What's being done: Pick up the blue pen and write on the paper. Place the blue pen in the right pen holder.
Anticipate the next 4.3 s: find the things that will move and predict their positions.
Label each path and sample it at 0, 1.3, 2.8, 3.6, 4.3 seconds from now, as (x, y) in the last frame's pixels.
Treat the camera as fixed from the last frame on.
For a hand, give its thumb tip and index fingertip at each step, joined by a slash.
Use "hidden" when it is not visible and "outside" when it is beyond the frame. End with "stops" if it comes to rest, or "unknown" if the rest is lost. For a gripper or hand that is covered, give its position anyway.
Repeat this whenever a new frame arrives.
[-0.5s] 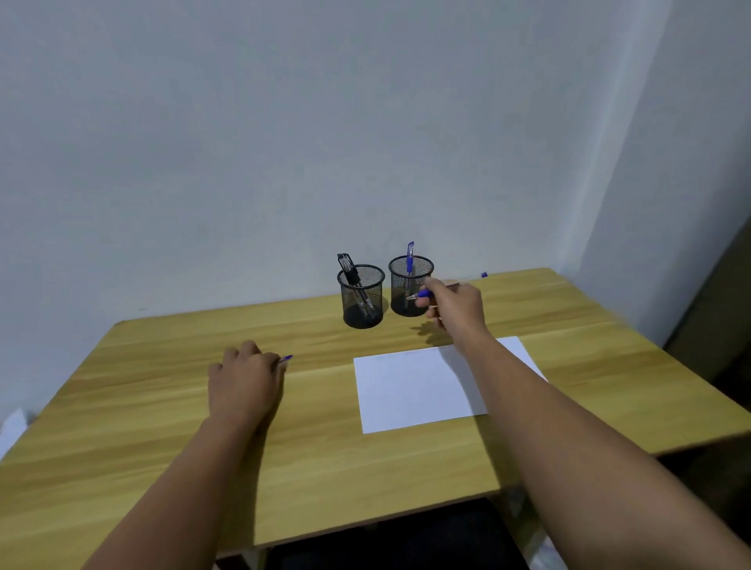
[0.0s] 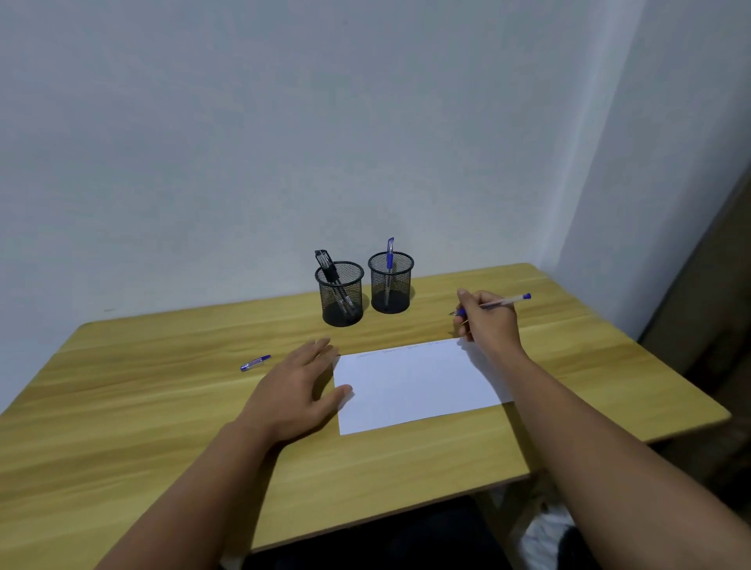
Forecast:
blue pen with clear barrel: (492, 304) (478, 326) (483, 321) (421, 314) (347, 339)
blue and clear pen cap: (255, 363) (255, 363) (255, 363) (256, 362) (298, 341)
left hand: (346, 388)/(337, 347) (346, 394)/(336, 353) (348, 393)/(336, 353) (251, 371)/(248, 361) (288, 350)/(295, 347)
right hand: (462, 292)/(462, 313) (451, 326)/(465, 347) (469, 323)/(481, 340) (408, 308)/(409, 314) (350, 341)/(350, 341)

